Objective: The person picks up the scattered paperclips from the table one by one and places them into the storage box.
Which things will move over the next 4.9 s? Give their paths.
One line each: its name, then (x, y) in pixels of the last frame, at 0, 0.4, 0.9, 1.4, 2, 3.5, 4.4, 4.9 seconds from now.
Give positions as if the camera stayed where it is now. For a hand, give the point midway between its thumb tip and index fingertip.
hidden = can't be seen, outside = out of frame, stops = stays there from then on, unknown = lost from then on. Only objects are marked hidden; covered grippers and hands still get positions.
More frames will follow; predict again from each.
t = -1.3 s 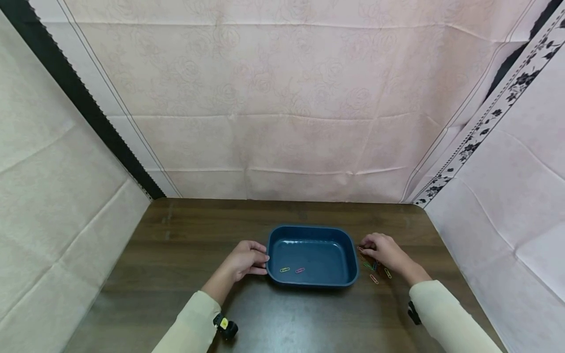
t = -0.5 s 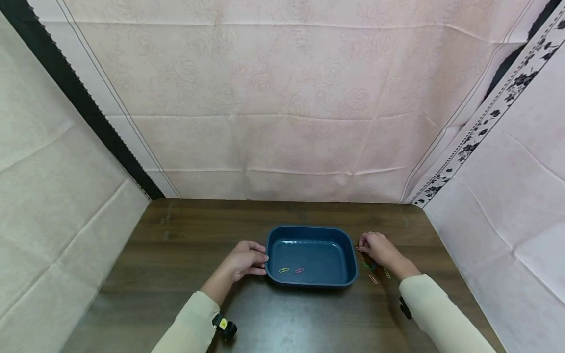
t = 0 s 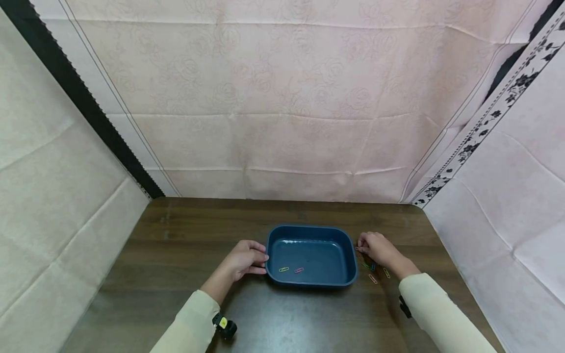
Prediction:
pink paperclip: (358, 248) (359, 248) (357, 243) (356, 239) (344, 241) (318, 263) (312, 270) (312, 270)
right hand: (357, 248) (358, 249) (358, 243) (357, 240) (343, 242) (318, 263) (309, 270) (309, 271)

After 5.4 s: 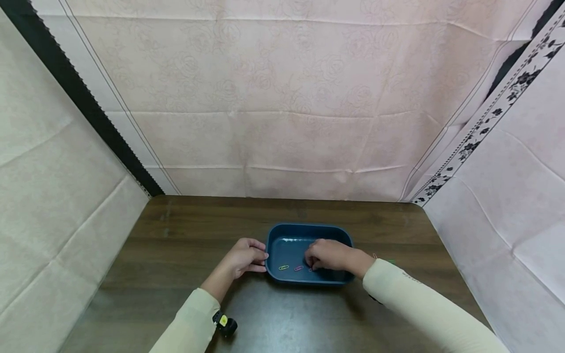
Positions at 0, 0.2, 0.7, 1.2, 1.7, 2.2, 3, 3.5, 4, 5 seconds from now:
right hand: (309, 268) (309, 266) (314, 259) (326, 250) (338, 245) (349, 243) (357, 246) (356, 252) stops

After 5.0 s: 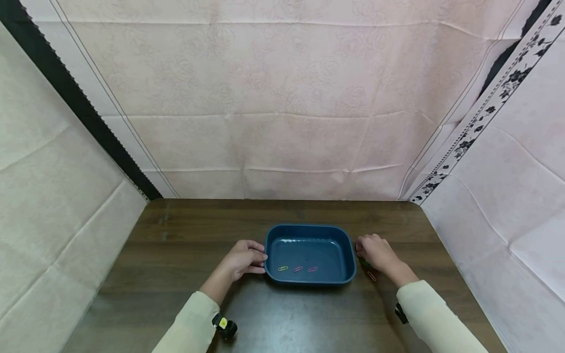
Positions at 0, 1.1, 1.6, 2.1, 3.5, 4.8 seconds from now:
red paperclip: (358, 254) (359, 247) (356, 242) (343, 242) (305, 252) (283, 257)
right hand: (357, 252) (359, 245) (353, 240) (341, 240) (303, 252) (282, 257)

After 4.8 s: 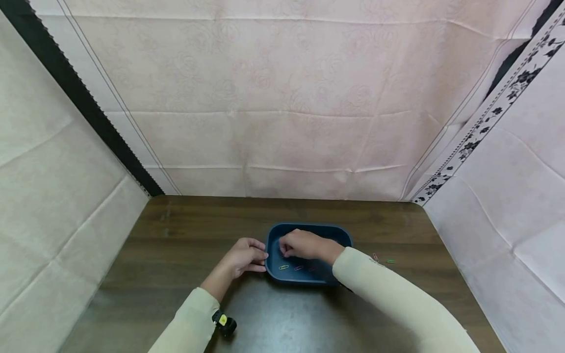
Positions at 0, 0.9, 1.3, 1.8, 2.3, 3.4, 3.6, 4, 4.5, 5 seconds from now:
right hand: (282, 256) (279, 256) (278, 256) (279, 255) (283, 251) (299, 237) (306, 235) (326, 233) (341, 234) (359, 236)

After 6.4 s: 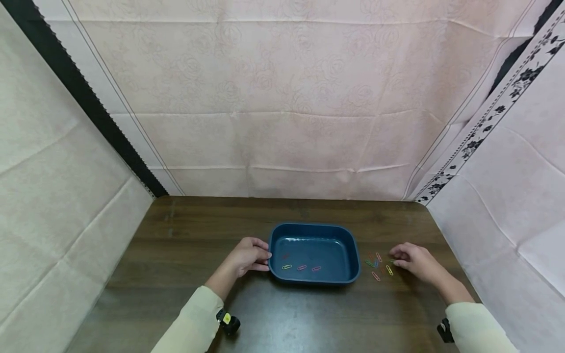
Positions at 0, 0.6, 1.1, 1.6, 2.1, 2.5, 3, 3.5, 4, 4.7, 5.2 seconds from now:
green paperclip: (392, 261) (392, 260) (393, 260) (392, 260) (392, 260) (390, 257) (382, 250) (375, 246) (368, 243) (352, 245) (341, 244)
right hand: (389, 259) (392, 262) (392, 262) (392, 262) (392, 262) (390, 257) (383, 249) (375, 246) (367, 243) (351, 245) (339, 244)

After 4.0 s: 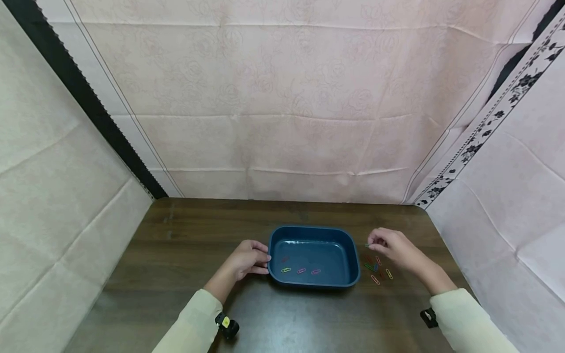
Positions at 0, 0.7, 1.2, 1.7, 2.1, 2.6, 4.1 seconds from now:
green paperclip: (368, 246) (352, 248) (341, 247) (325, 248) (316, 249) (307, 254) (300, 259)
right hand: (367, 246) (351, 248) (339, 246) (325, 249) (315, 250) (306, 253) (296, 260)

